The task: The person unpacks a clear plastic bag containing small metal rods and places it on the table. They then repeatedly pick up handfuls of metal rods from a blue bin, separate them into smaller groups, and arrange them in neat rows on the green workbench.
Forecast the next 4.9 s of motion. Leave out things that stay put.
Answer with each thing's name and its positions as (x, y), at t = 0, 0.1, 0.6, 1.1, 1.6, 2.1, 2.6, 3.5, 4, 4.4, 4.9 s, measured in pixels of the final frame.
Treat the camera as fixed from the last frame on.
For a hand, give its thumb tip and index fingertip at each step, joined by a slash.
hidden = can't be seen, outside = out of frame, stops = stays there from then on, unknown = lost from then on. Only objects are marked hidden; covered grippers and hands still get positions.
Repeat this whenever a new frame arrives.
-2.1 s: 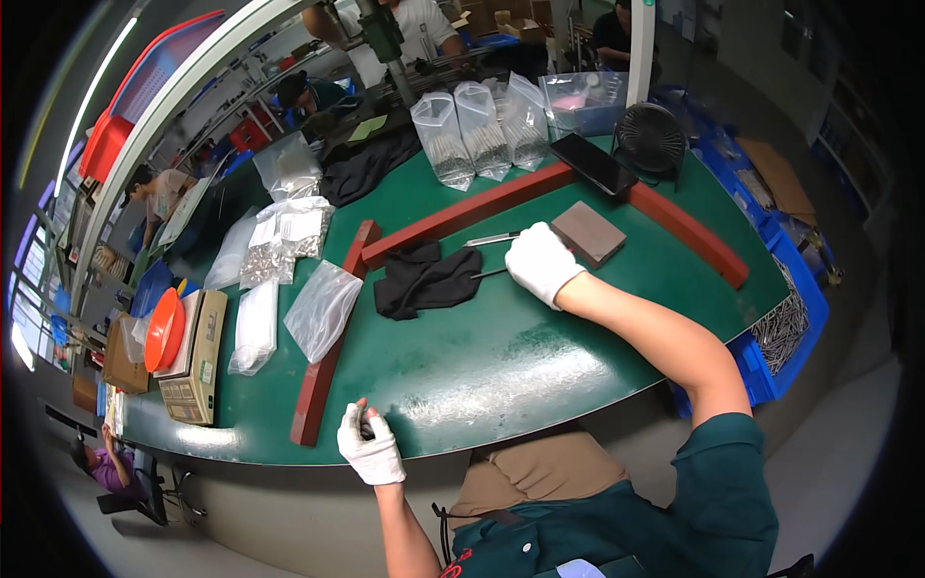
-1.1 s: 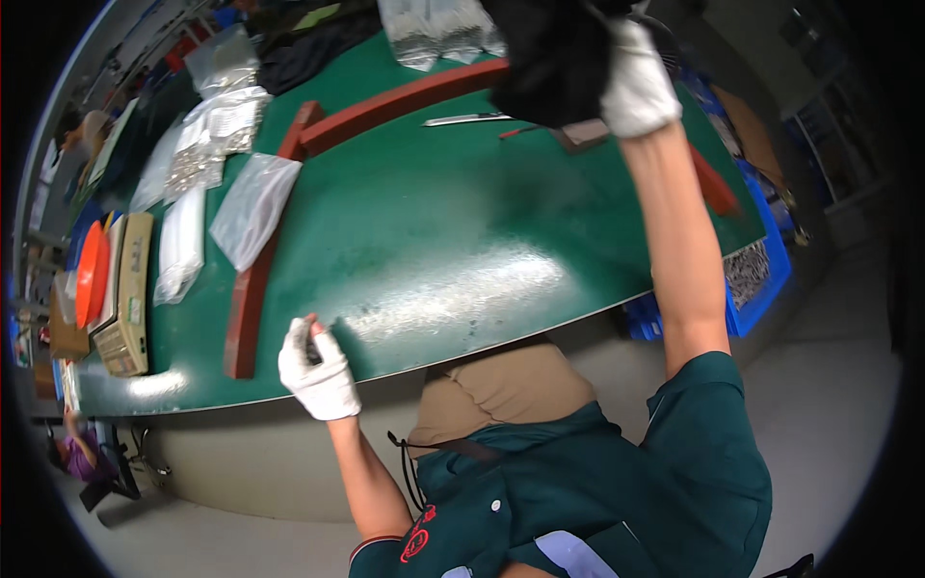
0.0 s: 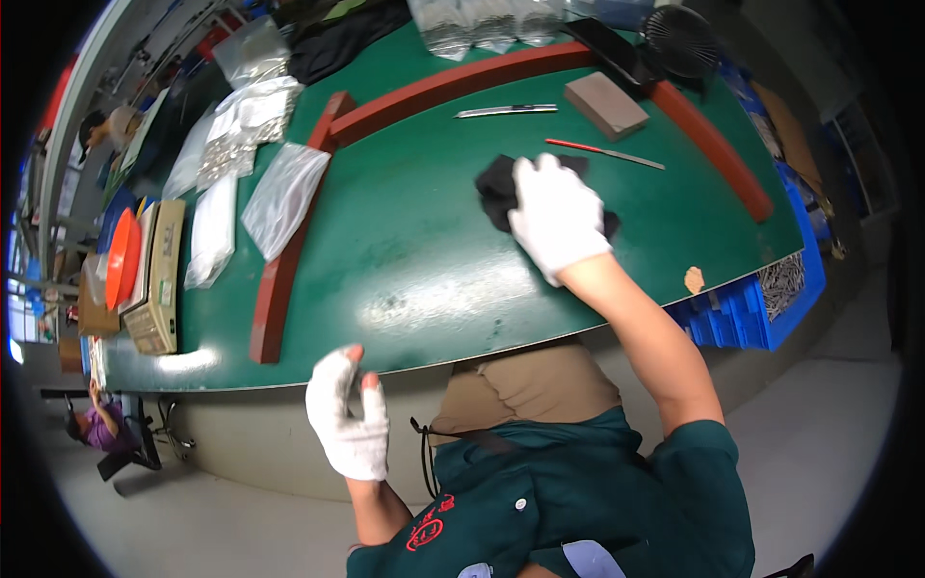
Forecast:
black cloth: (529, 195) (462, 184) (337, 446) (473, 241) (435, 124) (355, 251) (363, 454) (351, 393) (369, 218) (420, 160) (420, 160)
left hand: (363, 377)/(354, 354) (348, 417)/(336, 398) (290, 543)/(256, 523) (336, 474)/(309, 455) (327, 468)/(310, 459) (336, 462)/(323, 455) (307, 528)/(290, 522) (413, 474)/(355, 441) (277, 471)/(269, 450) (471, 404)/(309, 342) (515, 286)/(513, 239)
right hand: (526, 201)/(534, 181) (455, 196)/(462, 191) (368, 444)/(346, 420) (485, 257)/(490, 249) (428, 129)/(434, 116) (340, 275)/(326, 269) (364, 454)/(361, 451) (367, 445)/(367, 436) (403, 214)/(384, 182) (425, 432)/(427, 409) (458, 369)/(475, 354)

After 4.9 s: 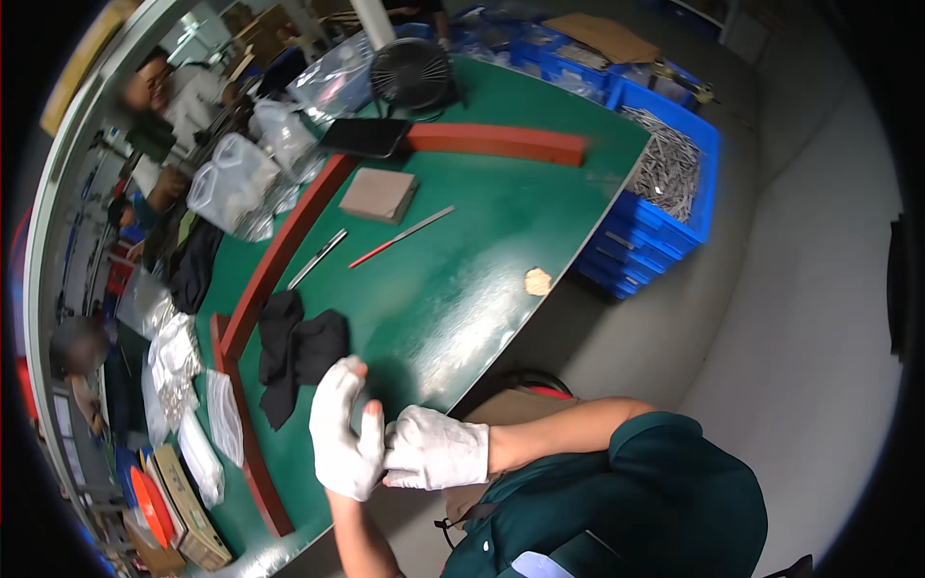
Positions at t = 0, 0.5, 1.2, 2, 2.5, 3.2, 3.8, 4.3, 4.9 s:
left hand: (380, 405)/(359, 372) (299, 359)/(283, 334) (343, 436)/(315, 422) (367, 446)/(343, 434) (393, 432)/(366, 412) (397, 429)/(370, 411) (399, 420)/(377, 411) (398, 416)/(376, 412) (401, 417)/(388, 418)
right hand: (389, 481)/(396, 463) (596, 289)/(597, 287) (642, 192)/(643, 196) (670, 214)/(659, 204) (680, 197)/(675, 195) (673, 183)/(671, 188) (632, 188)/(631, 190) (568, 225)/(568, 225) (565, 232)/(564, 232)

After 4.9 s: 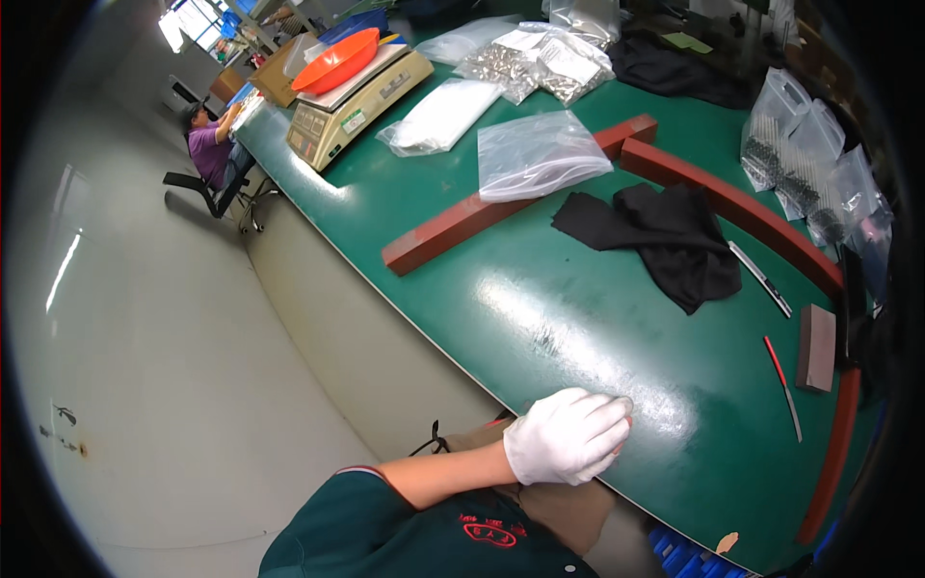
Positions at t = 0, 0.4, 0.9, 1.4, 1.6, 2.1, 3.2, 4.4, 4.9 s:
bunch of metal rods: hidden hidden (737, 570) outside outside hidden (718, 378) (693, 324) (692, 330)
left hand: (616, 431)/(620, 424) (591, 425)/(609, 411) (600, 415)/(601, 397) (602, 409)/(605, 392) (603, 411)/(605, 393) (608, 409)/(619, 379) (709, 317)/(719, 300) (703, 355)/(711, 360) (702, 359)/(709, 366)
right hand: (733, 498)/(732, 494) (744, 538)/(745, 535) (727, 575)/outside outside outside (800, 557)/(797, 552) (711, 354)/(719, 335) (705, 342)/(701, 331) (704, 346)/(703, 348)

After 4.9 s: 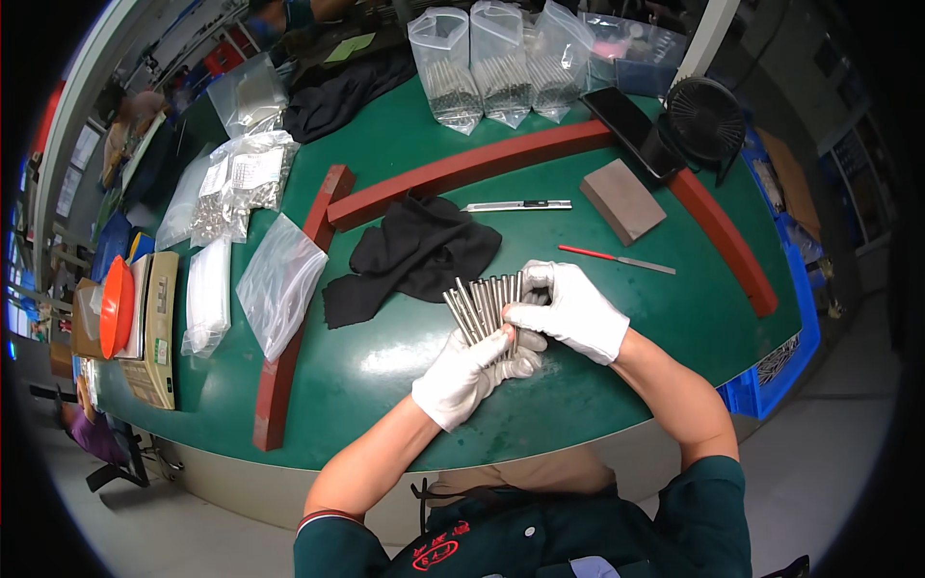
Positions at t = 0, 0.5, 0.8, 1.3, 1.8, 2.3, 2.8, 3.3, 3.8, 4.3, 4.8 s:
bunch of metal rods: (487, 311) (481, 308) (480, 309) (464, 303) (481, 312) (485, 314) (491, 317) (475, 311) (404, 304) (447, 320) (433, 314)
left hand: (509, 329)/(529, 316) (506, 324)/(525, 311) (504, 322)/(523, 308) (491, 316)/(503, 297) (509, 332)/(520, 314) (509, 329)/(523, 308) (516, 336)/(533, 318) (496, 323)/(507, 304) (436, 309)/(445, 299) (479, 325)/(488, 314) (468, 320)/(477, 308)
right hand: (507, 313)/(511, 310) (512, 305)/(509, 298) (516, 304)/(519, 297) (523, 318)/(509, 303) (504, 322)/(504, 299) (512, 311)/(507, 305) (512, 314)/(509, 307) (510, 306)/(506, 297) (491, 416)/(496, 408) (508, 429)/(504, 408) (492, 429)/(490, 400)

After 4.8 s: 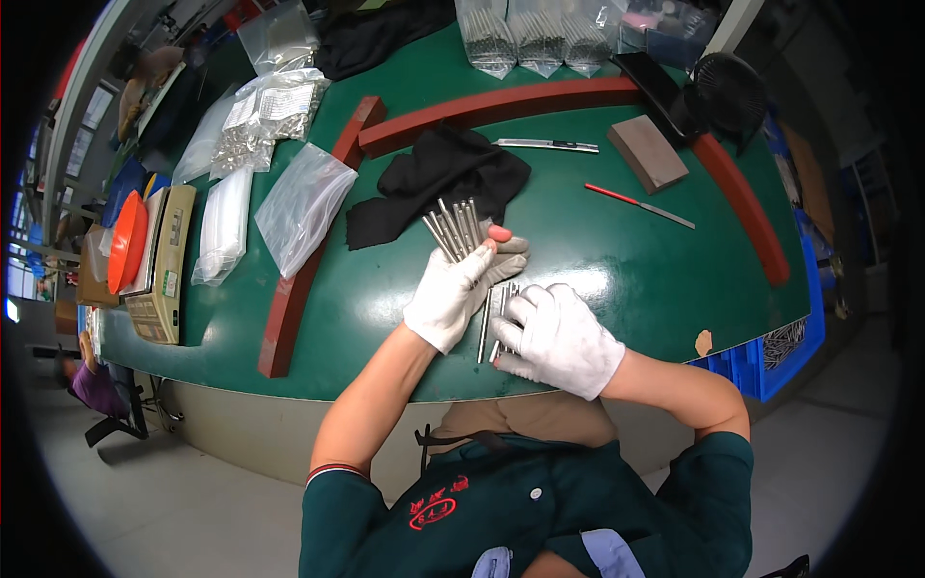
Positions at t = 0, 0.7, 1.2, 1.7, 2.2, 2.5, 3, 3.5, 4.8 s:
bunch of metal rods: (458, 236) (458, 234) (473, 240) (446, 229) (447, 233) (445, 268) (423, 308) (475, 227) (466, 242)
left hand: (493, 243)/(502, 235) (490, 251)/(506, 235) (498, 252)/(518, 245) (480, 238)/(499, 231) (478, 233)/(497, 223) (479, 251)/(491, 231) (447, 285)/(461, 268) (496, 238)/(514, 243) (497, 276)/(523, 263)
right hand: (507, 361)/(509, 329) (485, 237)/(486, 218) (489, 220)/(486, 224) (523, 296)/(529, 286) (543, 293)/(534, 278) (561, 280)/(557, 262) (544, 331)/(533, 287) (519, 258)/(511, 221) (554, 274)/(536, 257)

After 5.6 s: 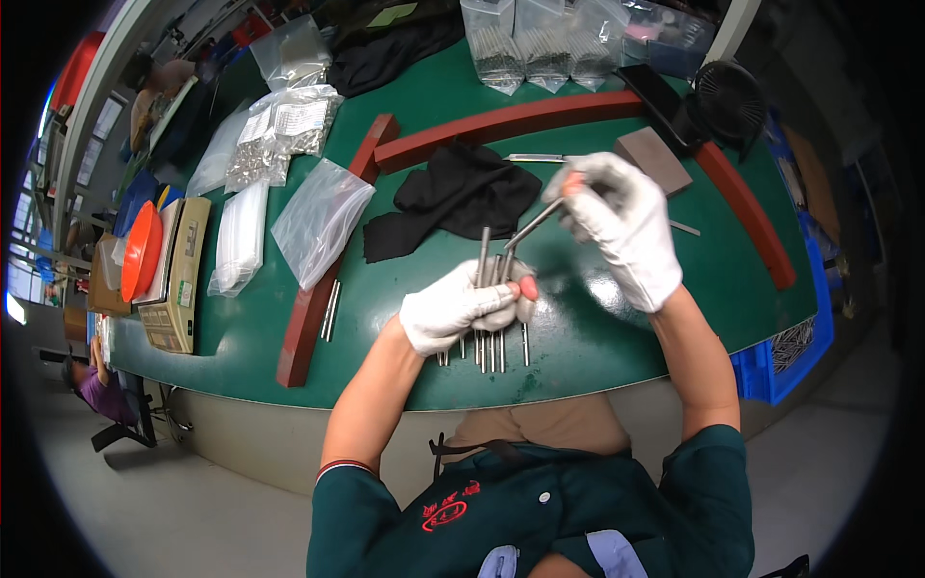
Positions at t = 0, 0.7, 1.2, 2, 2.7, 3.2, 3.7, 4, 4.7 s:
bunch of metal rods: (491, 272) (420, 322) (420, 322) (420, 333) (390, 334) (374, 331) stops
left hand: (515, 290)/(526, 294) (514, 348)/(551, 285) (478, 307)/(495, 261) (463, 373)/(425, 309) (423, 379)/(397, 337) (455, 363)/(430, 347) (419, 380)/(411, 371) (417, 389)/(417, 378) (440, 373)/(427, 349)
right hand: (558, 200)/(558, 193) (517, 370)/(547, 357) (551, 325)/(570, 321) (464, 269)/(460, 259) (527, 296)/(534, 296) (482, 279)/(471, 273) (482, 286)/(473, 283) (458, 364)/(469, 344) (495, 323)/(497, 297)

